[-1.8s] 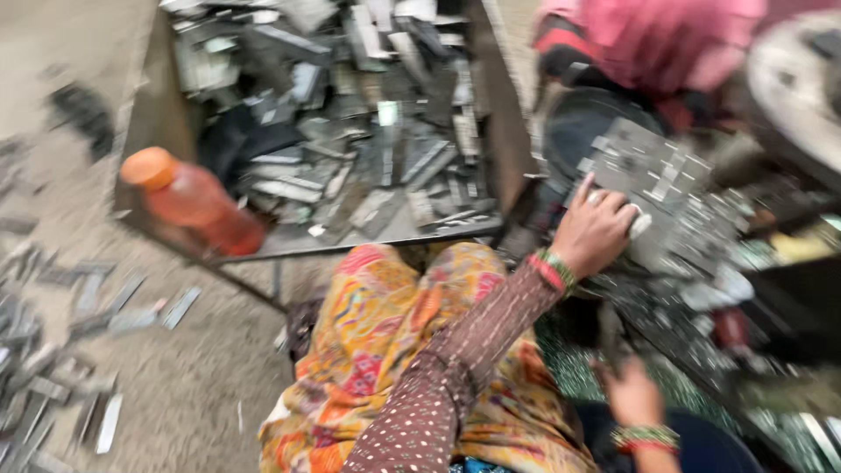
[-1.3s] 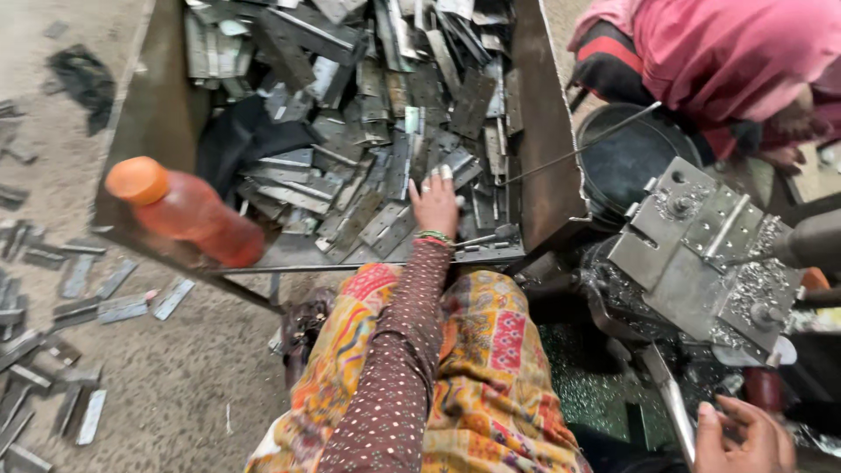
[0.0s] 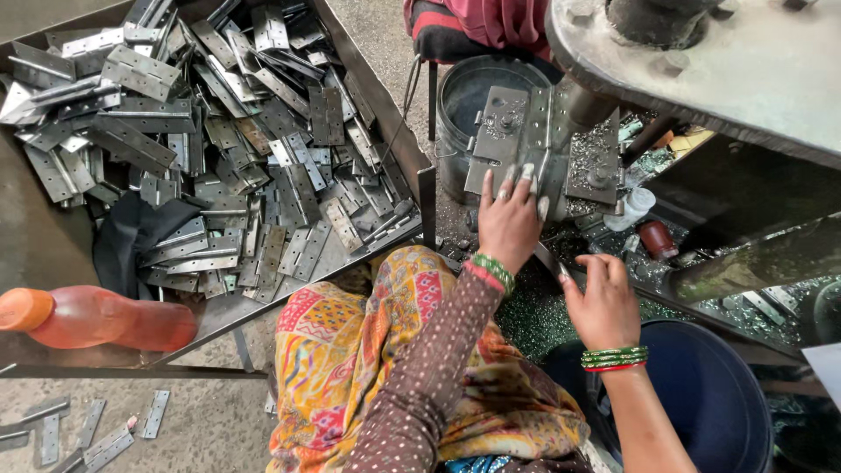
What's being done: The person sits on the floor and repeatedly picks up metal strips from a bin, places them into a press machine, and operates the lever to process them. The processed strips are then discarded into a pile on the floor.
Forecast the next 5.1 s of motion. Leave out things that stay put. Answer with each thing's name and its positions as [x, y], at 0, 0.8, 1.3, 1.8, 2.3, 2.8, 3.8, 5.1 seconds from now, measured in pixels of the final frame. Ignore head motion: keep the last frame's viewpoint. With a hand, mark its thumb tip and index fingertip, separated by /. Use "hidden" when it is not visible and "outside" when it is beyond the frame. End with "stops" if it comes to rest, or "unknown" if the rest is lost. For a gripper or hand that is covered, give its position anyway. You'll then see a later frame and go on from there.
metal press lever: [555, 265] [544, 294] [544, 294] [550, 280] [548, 275] [541, 271] [562, 285] [550, 282]
steel hinge: [541, 181] [544, 146] [545, 137] [545, 132] [539, 130] [532, 145] [522, 180] [539, 160]
left hand: [538, 204]/[530, 194] [543, 175]/[533, 160] [543, 177]/[538, 172] [545, 166]/[535, 165] [537, 169]/[528, 172] [538, 184]/[528, 181] [535, 205]/[510, 191] [531, 192]/[529, 179]
right hand: [566, 280]/[584, 262] [541, 320]/[561, 308] [544, 322]/[570, 313] [550, 312]/[576, 310] [543, 309]/[569, 304] [553, 288]/[577, 280] [602, 273]/[602, 269] [549, 314]/[576, 298]

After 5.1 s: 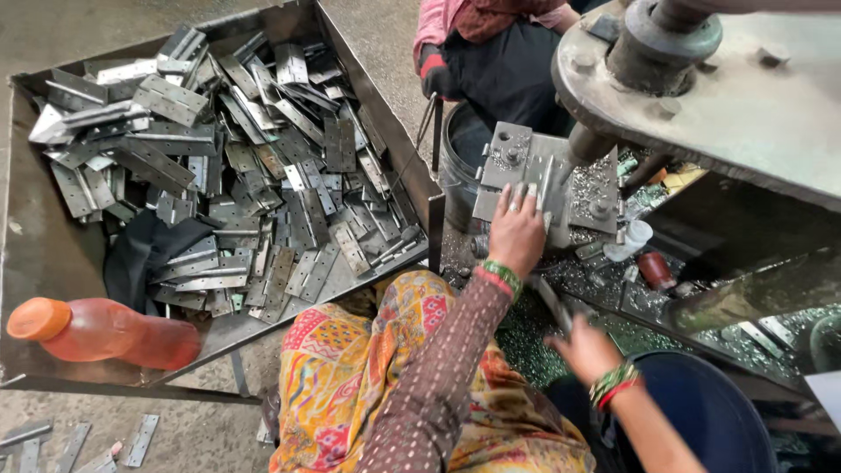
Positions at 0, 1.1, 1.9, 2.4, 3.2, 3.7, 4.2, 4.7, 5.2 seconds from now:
metal press lever: [555, 305] [553, 300] [572, 314] [572, 314] [550, 299] [532, 317] [530, 319] [527, 321] [537, 312]
steel hinge: [545, 187] [546, 164] [531, 165] [531, 165] [531, 165] [531, 165] hidden hidden hidden
steel hinge: [306, 213] [306, 213] [306, 213] [323, 216] [532, 217] [531, 200] [531, 187] [535, 179] [539, 161]
left hand: [538, 216]/[536, 204] [546, 200]/[537, 193] [337, 228]/[315, 219] [313, 238]/[303, 226] [534, 239]/[522, 221] [522, 232]/[518, 218] [522, 222]/[517, 208] [530, 211]/[526, 198] [532, 189]/[528, 182]
right hand: [553, 337]/[580, 322] [548, 333]/[576, 325] [588, 323]/[607, 313] [595, 332]/[611, 314] [541, 306]/[559, 290] [522, 356]/[546, 340] [527, 350]/[549, 345] [524, 349]/[546, 333] [531, 344]/[554, 340]

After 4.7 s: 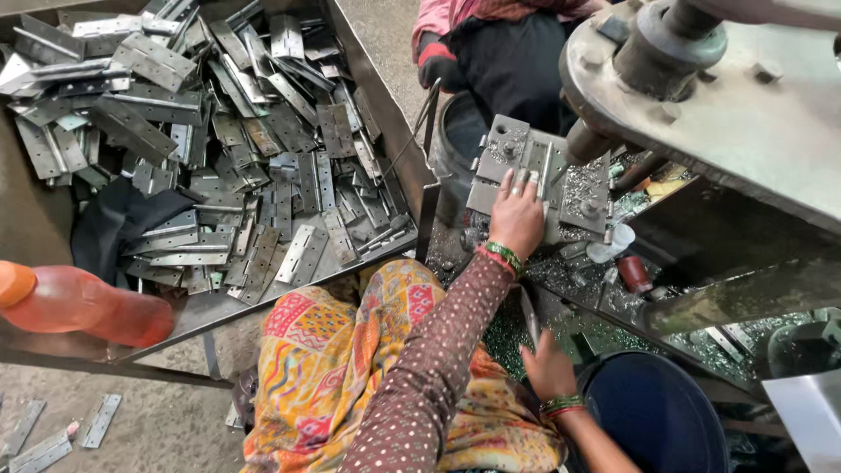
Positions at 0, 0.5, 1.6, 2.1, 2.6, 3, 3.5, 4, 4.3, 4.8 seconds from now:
metal press lever: [528, 314] [539, 306] [561, 308] [561, 308] [536, 311] [534, 314] [534, 315] [540, 307] [549, 308] [585, 309]
steel hinge: [544, 172] [550, 154] [529, 194] [545, 203] [544, 195] [545, 180] [548, 169] [553, 148] [555, 153] hidden
left hand: [541, 204]/[537, 191] [544, 182]/[540, 175] [565, 206]/[557, 208] [545, 233]/[537, 206] [536, 227]/[531, 215] [536, 210]/[530, 201] [544, 201]/[542, 189] [538, 189]/[533, 192] [533, 212]/[533, 198] [270, 249]/[265, 248]
right hand: [524, 341]/[546, 327] [531, 337]/[554, 334] [591, 290]/[609, 281] [581, 291]/[597, 283] [527, 340]/[551, 325] [529, 336]/[550, 333] [527, 337]/[548, 330] [532, 333]/[554, 328] [536, 340]/[559, 354] [575, 333]/[596, 328]

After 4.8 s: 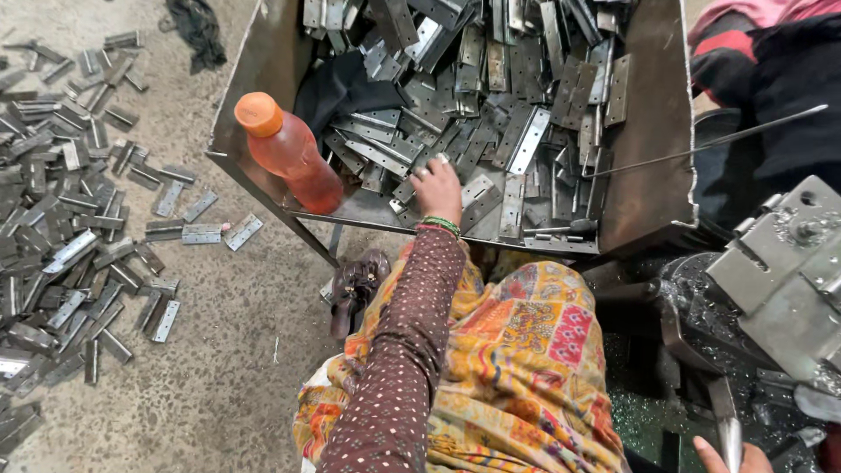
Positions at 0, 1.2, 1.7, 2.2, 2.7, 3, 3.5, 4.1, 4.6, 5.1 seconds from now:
metal press lever: [727, 420] [715, 398] [700, 388] [709, 384] [712, 376] [661, 392] [676, 392] [663, 388] [672, 399] [730, 408]
steel hinge: [418, 187] [763, 250] [810, 291] [804, 283] [802, 270] [804, 279] [818, 265] [832, 260] outside [785, 301]
left hand: [445, 172]/[440, 168] [727, 256]/[760, 230] [795, 311]/[790, 287] [774, 307]/[770, 291] [775, 294]/[773, 277] [769, 300]/[764, 286] [776, 298]/[766, 292] [781, 305]/[785, 284] [805, 280]/[793, 272] [743, 343]/[746, 327]
right hand: [694, 434]/[723, 445] [684, 417]/[716, 434] [667, 413]/[702, 424] [666, 414]/[707, 430] [677, 400]/[720, 417] [631, 411]/[659, 423] [649, 411]/[671, 427] [639, 407]/[665, 416] [646, 417]/[675, 424] [747, 412]/[788, 417]

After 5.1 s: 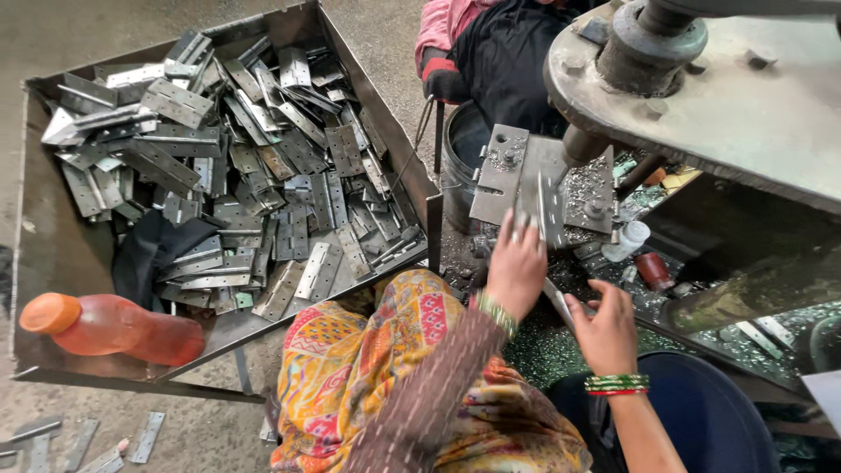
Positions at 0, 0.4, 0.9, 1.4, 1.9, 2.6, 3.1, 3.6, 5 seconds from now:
metal press lever: [559, 302] [565, 308] [565, 308] [548, 311] [544, 315] [546, 311] [559, 305] [546, 325] [563, 299]
steel hinge: [540, 210] [567, 214] [528, 210] [549, 190] [547, 174] [549, 167] [555, 152] [540, 174] [536, 143]
steel hinge: [318, 271] [318, 271] [318, 271] [318, 271] [318, 271] [318, 271] [318, 271] [318, 271] [344, 257]
left hand: [537, 253]/[535, 240] [581, 227]/[568, 222] [538, 234]/[521, 210] [543, 225]/[536, 206] [543, 204]/[535, 183] [543, 213]/[540, 200] [552, 196]/[546, 196] [544, 207]/[539, 206] [342, 254]/[352, 245]
right hand: [570, 297]/[595, 283] [595, 293]/[617, 281] [584, 294]/[604, 282] [540, 340]/[563, 327] [541, 337]/[560, 334] [540, 343]/[563, 333] [549, 338]/[573, 342] [539, 353]/[562, 355] [557, 324]/[590, 323]

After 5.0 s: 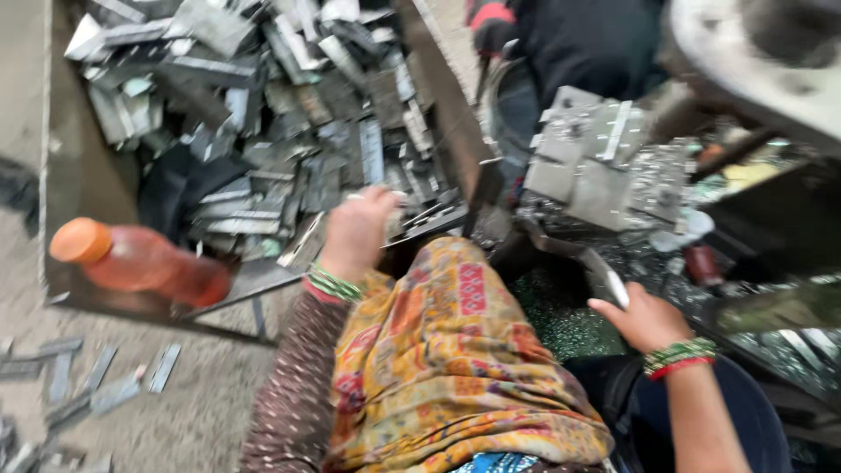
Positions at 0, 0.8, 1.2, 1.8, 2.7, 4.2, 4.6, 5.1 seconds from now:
metal press lever: [606, 279] [598, 267] [584, 284] [588, 287] [575, 297] [616, 283] [581, 288] [579, 297]
steel hinge: [384, 217] [600, 163] [604, 161] [605, 154] [610, 120] [607, 174] [606, 160] [607, 150]
left hand: [382, 214]/[393, 205] [593, 195]/[590, 187] [592, 194]/[587, 183] [598, 195]/[587, 187] [601, 162]/[595, 158] [606, 197]/[595, 174] [597, 196]/[588, 177] [594, 185]/[586, 170]
right hand: [596, 304]/[630, 306] [587, 291]/[622, 291] [576, 313]/[604, 311] [575, 317]/[603, 312] [569, 324]/[592, 323] [632, 270]/[652, 261] [566, 322]/[593, 309] [568, 324]/[590, 319]

